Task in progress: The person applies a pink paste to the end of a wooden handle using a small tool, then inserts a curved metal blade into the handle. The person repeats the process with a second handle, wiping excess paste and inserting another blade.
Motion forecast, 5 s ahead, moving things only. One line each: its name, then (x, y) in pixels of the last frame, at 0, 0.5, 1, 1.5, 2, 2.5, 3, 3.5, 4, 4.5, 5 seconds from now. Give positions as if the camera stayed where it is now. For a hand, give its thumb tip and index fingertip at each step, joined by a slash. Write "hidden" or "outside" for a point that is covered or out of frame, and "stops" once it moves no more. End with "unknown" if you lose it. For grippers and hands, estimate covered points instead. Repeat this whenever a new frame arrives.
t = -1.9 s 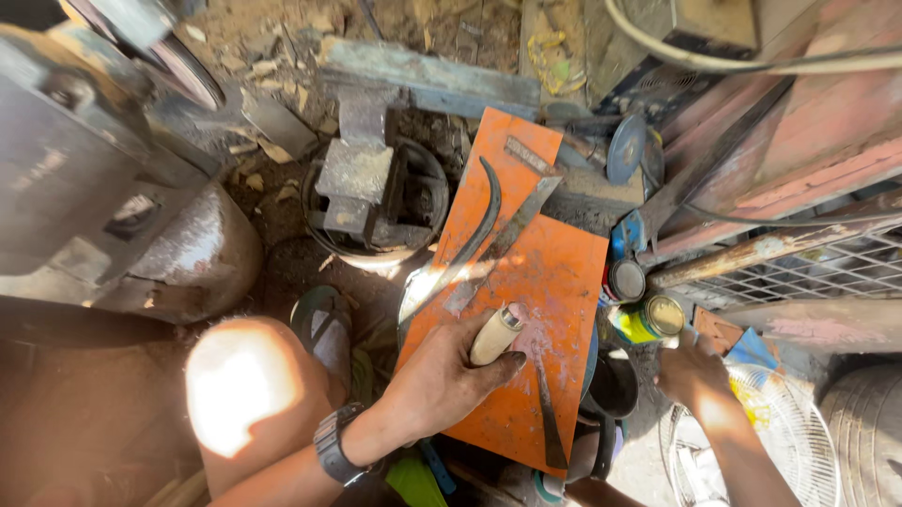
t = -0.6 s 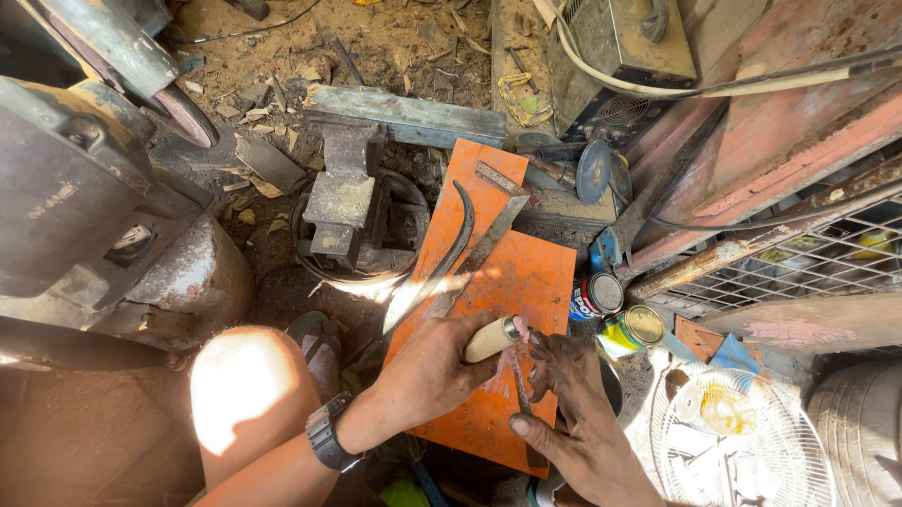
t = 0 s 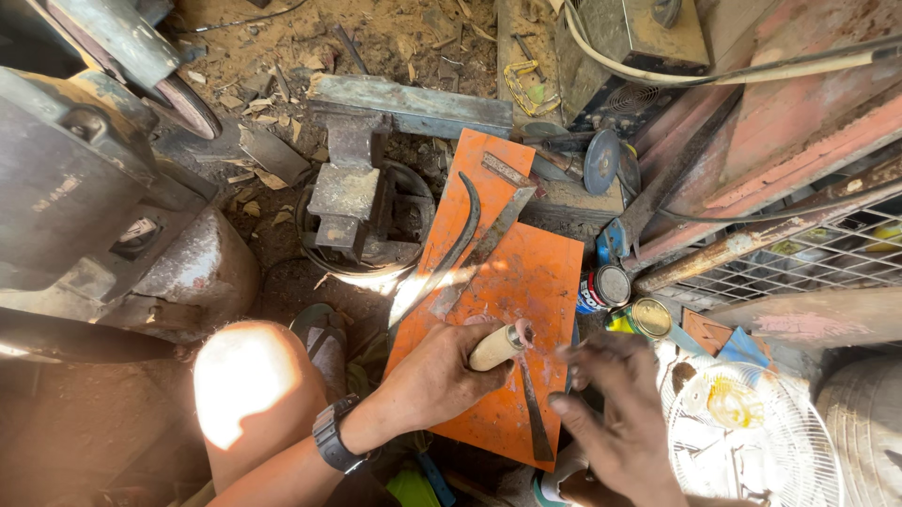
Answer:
wooden handle with metal ferrule: (492, 349) (493, 354) (491, 357) (491, 361) (493, 376) (495, 383) (495, 390) (497, 402) (494, 389) (492, 373) (486, 374)
left hand: (509, 378)/(516, 354) (505, 382)/(526, 335) (509, 384)/(518, 362) (504, 380)/(522, 339) (515, 397)/(526, 375) (517, 403)/(519, 389) (519, 420)/(515, 413) (514, 432)/(518, 414) (518, 417)/(514, 411) (516, 397)/(523, 380) (514, 396)/(520, 384)
right hand: (551, 401)/(560, 358) (532, 402)/(541, 353) (544, 423)/(528, 354) (518, 409)/(541, 352) (540, 425)/(546, 361) (542, 413)/(547, 380) (571, 419)/(548, 379) (598, 414)/(583, 371) (588, 433)/(548, 387) (538, 426)/(531, 378) (600, 438)/(560, 360)

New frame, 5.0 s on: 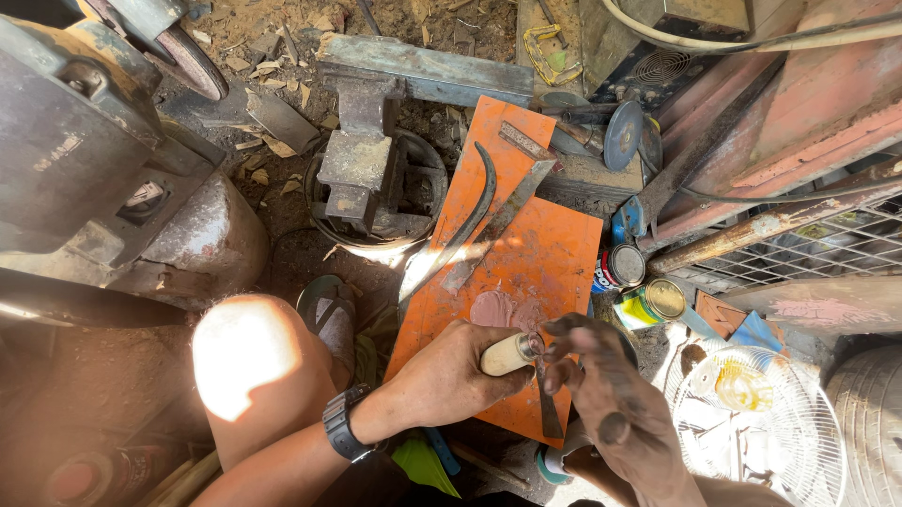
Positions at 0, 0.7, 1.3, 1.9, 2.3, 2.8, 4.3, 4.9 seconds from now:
wooden handle with metal ferrule: (500, 356) (502, 357) (504, 360) (502, 361) (503, 364) (505, 368) (472, 312) (469, 307)
small tapered metal spatula: (547, 400) (547, 400) (547, 400) (547, 400) (547, 400) (547, 400) (544, 347) (533, 357)
left hand: (528, 380)/(535, 368) (532, 381)/(541, 366) (520, 379)/(526, 362) (524, 382)/(528, 367) (522, 379)/(530, 363) (521, 385)/(527, 373) (489, 329)/(492, 307) (493, 322)/(495, 296)
right hand: (619, 425)/(579, 344) (539, 427)/(548, 354) (548, 416)/(557, 366) (560, 423)/(556, 353) (555, 401)/(558, 362) (572, 413)/(578, 351) (581, 367)/(558, 338) (568, 371)/(542, 346)

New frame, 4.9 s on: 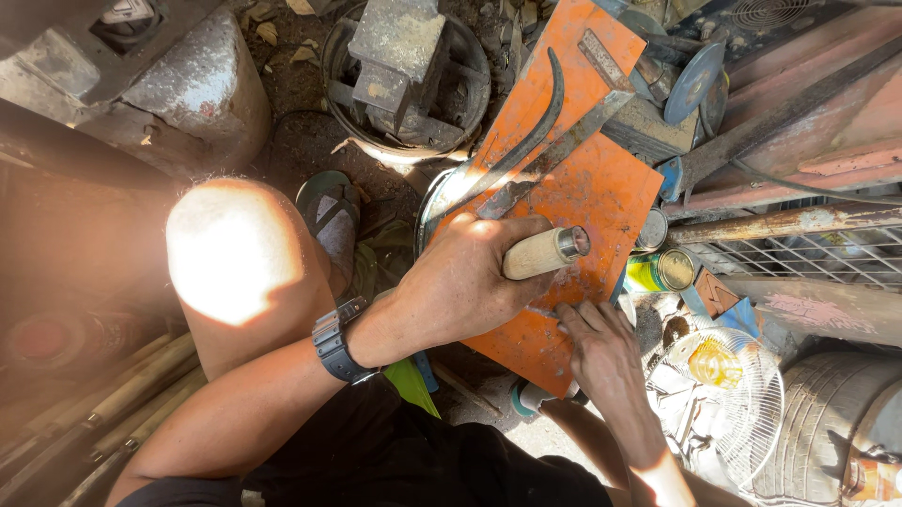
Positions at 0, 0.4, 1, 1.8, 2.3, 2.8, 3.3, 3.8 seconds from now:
wooden handle with metal ferrule: (530, 256) (534, 276) (542, 293) (547, 306) (543, 315) (544, 328) stops
small tapered metal spatula: (555, 317) (625, 307) (631, 320) (616, 355) stops
left hand: (557, 279)/(564, 250) (565, 296)/(570, 276) (564, 319)/(563, 304) (576, 336)/(580, 317) (560, 340)/(569, 322) (554, 347)/(565, 333) (555, 354)/(561, 337) (540, 341)/(547, 331)
right hand: (581, 337)/(561, 307) (619, 335)/(626, 315) (619, 334)/(642, 317) (600, 380)/(588, 306) (584, 423)/(604, 323) (591, 372)/(622, 327) (590, 379)/(608, 340) (588, 397)/(610, 338)

